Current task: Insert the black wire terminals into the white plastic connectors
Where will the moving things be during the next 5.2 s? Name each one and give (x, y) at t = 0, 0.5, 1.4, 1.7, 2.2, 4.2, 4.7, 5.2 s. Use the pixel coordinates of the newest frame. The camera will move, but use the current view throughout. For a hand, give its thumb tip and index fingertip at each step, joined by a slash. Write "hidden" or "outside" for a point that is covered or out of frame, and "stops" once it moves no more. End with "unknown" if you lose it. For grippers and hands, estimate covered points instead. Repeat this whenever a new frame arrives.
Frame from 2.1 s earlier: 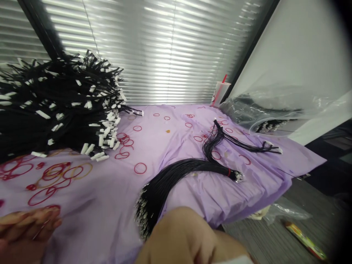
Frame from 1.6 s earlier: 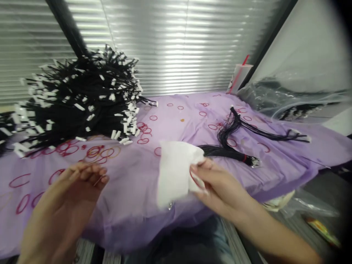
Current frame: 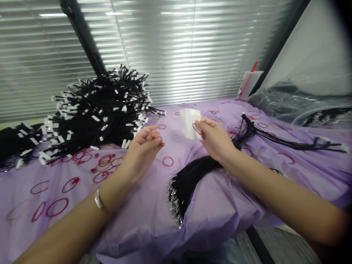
white tissue: (191, 122) (174, 138) (207, 119) stops
red rubber band: (197, 128) (188, 143) hidden hidden hidden hidden hidden hidden
bunch of black wires with white connectors: hidden hidden hidden hidden hidden hidden (51, 132) outside
left hand: (162, 140)/(157, 129) (174, 149)/(166, 136) (155, 150)/(148, 146) (121, 123)/(121, 115) unknown
right hand: (192, 123)/(196, 129) (181, 137)/(180, 139) (196, 117)/(204, 100) (172, 157)/(167, 149) (173, 161)/(168, 156) (186, 139)/(190, 121) (184, 141)/(187, 125) (185, 132)/(189, 115)

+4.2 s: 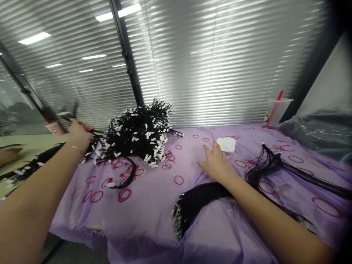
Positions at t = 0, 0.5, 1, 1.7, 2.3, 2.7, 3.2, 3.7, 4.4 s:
bunch of black wires with white connectors: hidden (108, 144) (77, 127) (179, 161) (186, 154) (201, 163) stops
black wire harness with white connectors: (133, 172) (133, 172) (133, 172) (133, 172) (133, 172) (133, 173) (150, 158) (178, 132) (198, 160)
right hand: (199, 161)/(204, 145) (197, 163)/(201, 148) (197, 155)/(202, 140) (194, 159)/(197, 160) (202, 155)/(210, 158) (216, 164)/(209, 149) (195, 191)/(184, 164) (208, 130)/(203, 123) (202, 179)/(196, 171)

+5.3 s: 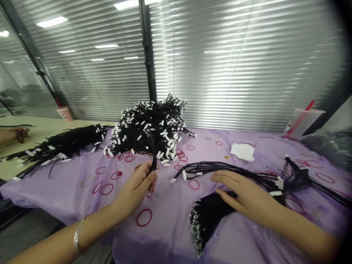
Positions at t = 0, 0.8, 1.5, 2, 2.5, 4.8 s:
bunch of black wires with white connectors: (153, 155) (148, 153) (132, 155) (145, 167) (189, 124) hidden
left hand: (157, 170)/(157, 174) (146, 144)/(143, 138) (131, 139)/(135, 141) (150, 147)/(156, 147) (167, 106)/(177, 100) (90, 107)/(93, 114)
right hand: (219, 189)/(209, 180) (164, 153)/(152, 150) (159, 147)/(144, 138) (156, 181)/(146, 163) (196, 137)/(188, 127) (262, 187)/(261, 142)

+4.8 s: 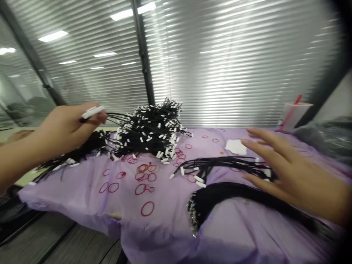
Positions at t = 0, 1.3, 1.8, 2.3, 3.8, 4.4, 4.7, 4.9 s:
black wire harness with white connectors: (121, 117) (223, 146) hidden hidden hidden hidden hidden hidden
black wire harness with white connectors: hidden hidden (193, 133) (217, 137) (209, 179) (209, 183) stops
right hand: (237, 171)/(234, 136) (224, 152)/(228, 156) (204, 131)/(195, 121) (273, 130)/(277, 137) (202, 181)/(202, 184) (202, 185)/(203, 190) (199, 184)/(200, 190) (199, 184)/(199, 189)

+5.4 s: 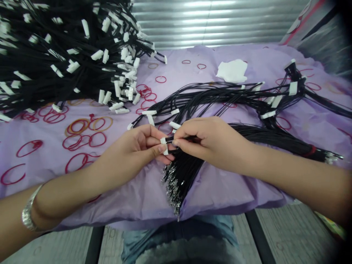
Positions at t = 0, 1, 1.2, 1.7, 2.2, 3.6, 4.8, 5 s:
black wire harness with white connectors: (191, 138) (192, 139) (194, 140) (194, 139) (195, 139) (194, 141) (172, 144) (186, 135)
left hand: (172, 146)/(169, 143) (172, 148)/(167, 144) (173, 148)/(168, 144) (173, 147)/(167, 144) (172, 142)/(168, 140) (172, 146)/(168, 142) (168, 136)/(165, 136) (168, 139)/(165, 135)
right hand: (177, 143)/(179, 150) (176, 143)/(175, 150) (176, 144)/(177, 152) (176, 145)/(176, 148) (183, 144)/(180, 147) (178, 145)/(180, 147) (179, 141)/(179, 148) (178, 137)/(179, 141)

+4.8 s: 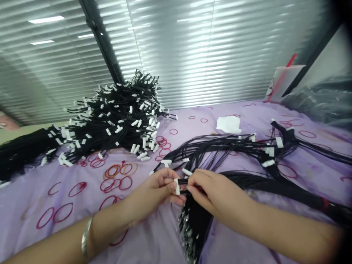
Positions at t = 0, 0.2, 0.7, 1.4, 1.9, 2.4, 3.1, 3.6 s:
black wire harness with white connectors: (186, 185) (197, 177) (187, 186) (202, 184) (202, 180) (203, 180) (199, 181) (188, 175)
left hand: (182, 178)/(179, 177) (182, 180)/(179, 177) (185, 181)/(181, 179) (181, 177)/(182, 176) (184, 181)/(185, 180) (184, 182)/(185, 179) (185, 185)/(187, 182) (181, 177)/(181, 175)
right hand: (191, 182)/(191, 188) (190, 178)/(191, 182) (187, 181)/(188, 184) (192, 189)/(192, 194) (194, 182)/(197, 188) (196, 184)/(197, 190) (189, 183)/(190, 190) (196, 197)/(198, 200)

